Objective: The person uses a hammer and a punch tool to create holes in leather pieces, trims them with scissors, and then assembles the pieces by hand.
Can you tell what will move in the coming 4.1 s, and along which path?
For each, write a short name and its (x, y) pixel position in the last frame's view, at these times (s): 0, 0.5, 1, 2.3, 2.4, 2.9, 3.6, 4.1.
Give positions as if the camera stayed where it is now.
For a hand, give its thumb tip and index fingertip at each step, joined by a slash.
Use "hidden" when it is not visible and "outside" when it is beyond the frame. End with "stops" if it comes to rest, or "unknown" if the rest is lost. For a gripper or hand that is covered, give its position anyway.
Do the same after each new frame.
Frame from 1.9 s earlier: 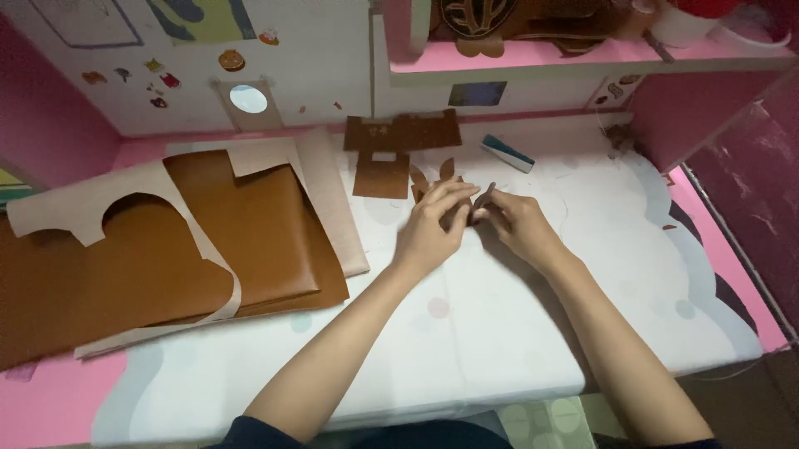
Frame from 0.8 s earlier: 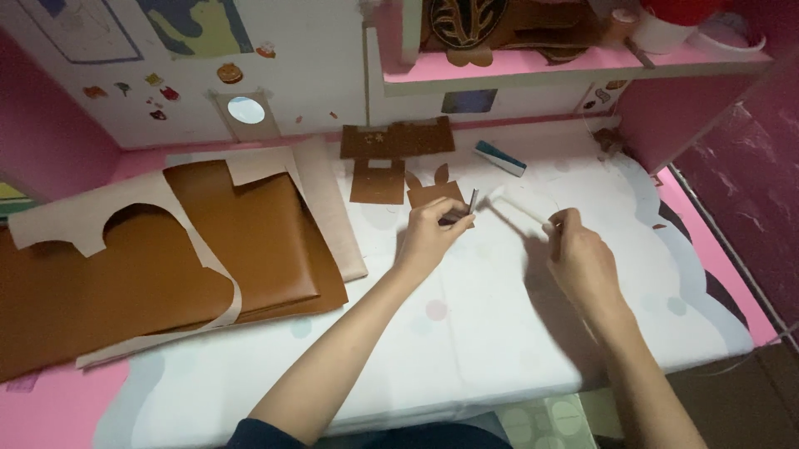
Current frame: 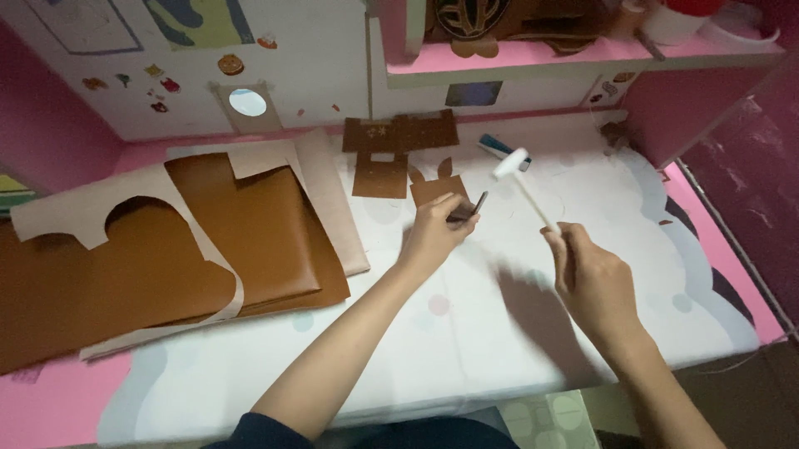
small white mallet: (532, 201) (511, 221) (511, 221) (574, 196) (521, 215) (513, 219) (608, 194) (516, 213)
right hand: (549, 240)/(553, 236) (533, 260)/(538, 256) (534, 256)/(539, 252) (574, 234)/(564, 233) (543, 247)/(546, 247) (532, 258)/(539, 257) (587, 233)/(582, 230) (536, 251)/(544, 249)

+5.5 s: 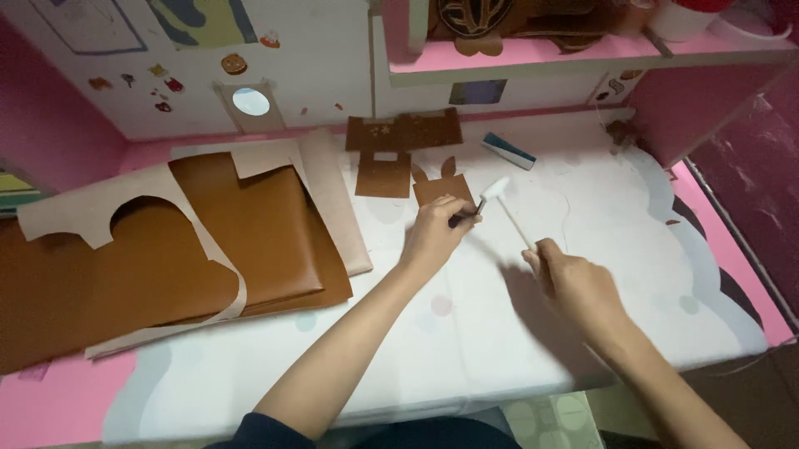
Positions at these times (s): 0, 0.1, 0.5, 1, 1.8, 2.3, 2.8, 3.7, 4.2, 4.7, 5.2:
small white mallet: (514, 221) (514, 223) (518, 213) (510, 232) (517, 215) (516, 224) (538, 196) (643, 206) (510, 220) (554, 183) (525, 201)
right hand: (530, 260)/(540, 259) (536, 262)/(543, 259) (541, 248)/(547, 251) (534, 264)/(541, 266) (549, 240)/(554, 242) (550, 258)/(546, 243) (562, 238)/(565, 229) (618, 248)/(601, 242) (529, 261)/(539, 263) (559, 224)/(562, 229) (496, 203)/(502, 184)

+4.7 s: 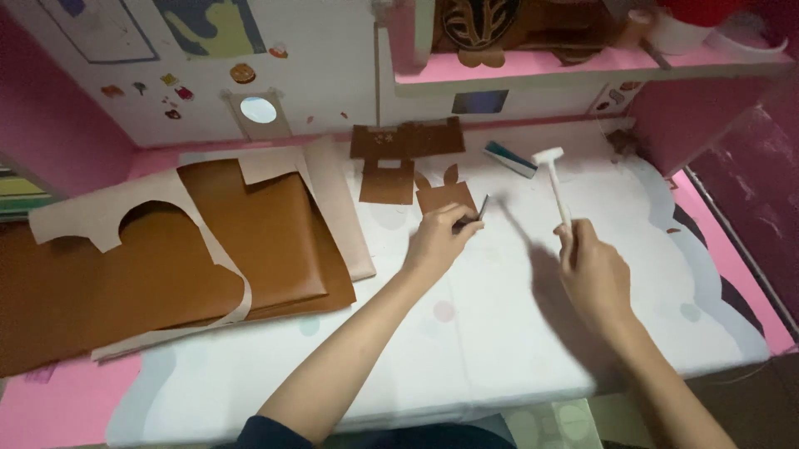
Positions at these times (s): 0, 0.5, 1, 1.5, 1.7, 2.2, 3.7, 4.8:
small white mallet: (557, 192) (529, 210) (519, 190) hidden hidden hidden (525, 202) (517, 223)
slim metal punch tool: (482, 210) (484, 206) (491, 199) (495, 199) (497, 197) (501, 194) (485, 207) (482, 216)
left hand: (479, 225)/(475, 221) (478, 223)/(478, 219) (462, 221)/(472, 212) (462, 226)/(475, 218) (461, 226)/(473, 218) (463, 226)/(476, 218) (488, 217)/(486, 211) (485, 225)/(480, 220)
right hand: (562, 232)/(565, 238) (500, 211)/(506, 192) (474, 213)/(479, 214) (476, 207)/(481, 211) (476, 206)/(480, 210) (482, 199)/(485, 206) (520, 209)/(513, 202) (545, 264)/(544, 254)

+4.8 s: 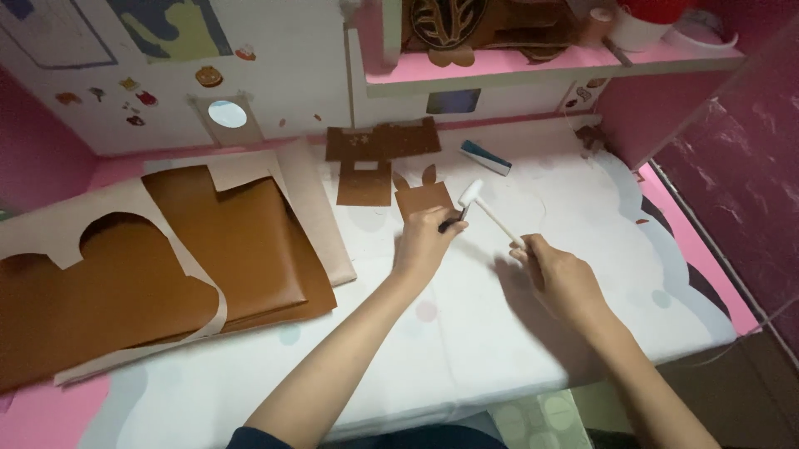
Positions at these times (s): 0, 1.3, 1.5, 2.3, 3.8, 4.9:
small white mallet: (496, 221) (524, 203) (583, 198) (654, 184) (505, 221) (523, 209)
right hand: (525, 260)/(523, 250) (549, 237)/(553, 232) (565, 244)/(560, 233) (636, 226)/(620, 222) (530, 258)/(533, 256) (555, 240)/(556, 233)

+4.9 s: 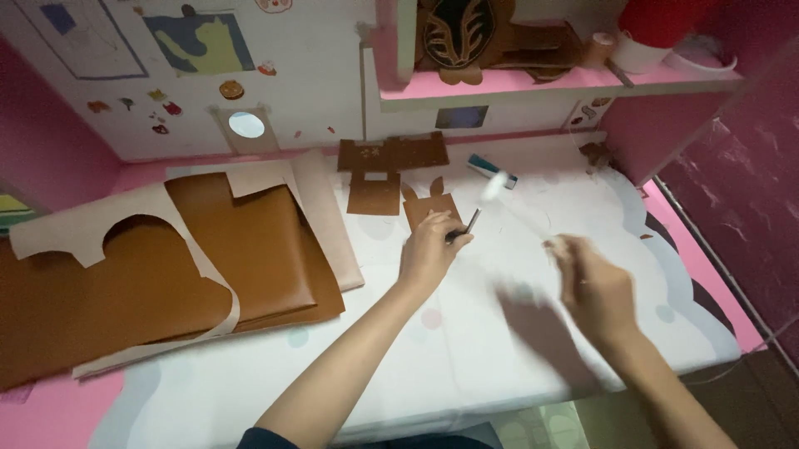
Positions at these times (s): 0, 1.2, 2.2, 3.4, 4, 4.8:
small white mallet: (526, 220) (607, 164) (506, 234) (505, 238) (533, 207) (532, 191)
right hand: (556, 250)/(557, 244) (622, 211)/(608, 209) (533, 270)/(540, 262) (528, 275)/(534, 271) (542, 243)/(551, 246) (543, 232)/(546, 229)

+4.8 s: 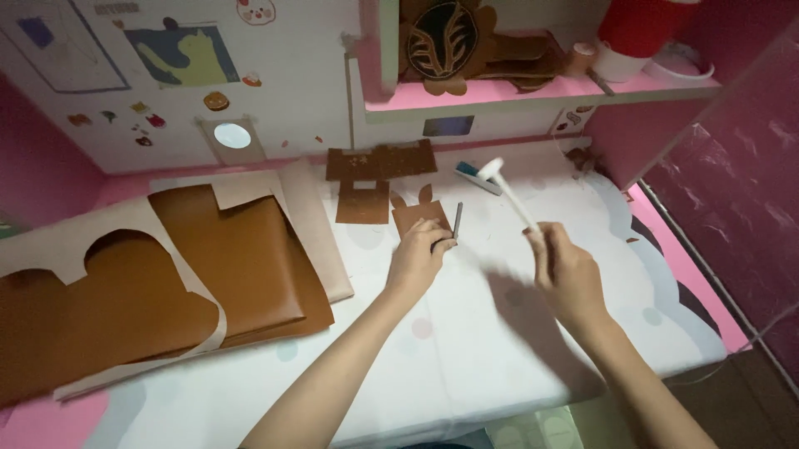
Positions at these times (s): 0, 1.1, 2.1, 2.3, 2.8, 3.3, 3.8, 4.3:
small white mallet: (516, 203) (490, 228) stops
slim metal punch tool: (457, 222) (470, 217) (508, 204) (491, 214) (467, 258) (529, 205) stops
brown leather piece with rabbit ears: (422, 221) (422, 221) (435, 222) (434, 209) (397, 205) (442, 238) (425, 224) (426, 222)
left hand: (454, 240)/(452, 239) (425, 234)/(436, 221) (426, 234)/(436, 201) (431, 228)/(408, 176) (388, 218)/(370, 175) (435, 237)/(420, 184) (409, 228)/(392, 209) (411, 232)/(392, 213)
right hand: (531, 239)/(533, 235) (460, 222)/(462, 227) (503, 196)/(491, 208) (474, 209)/(465, 216) (456, 249)/(468, 284) (532, 200)/(514, 222) (540, 187)/(518, 207) (528, 188)/(508, 208)

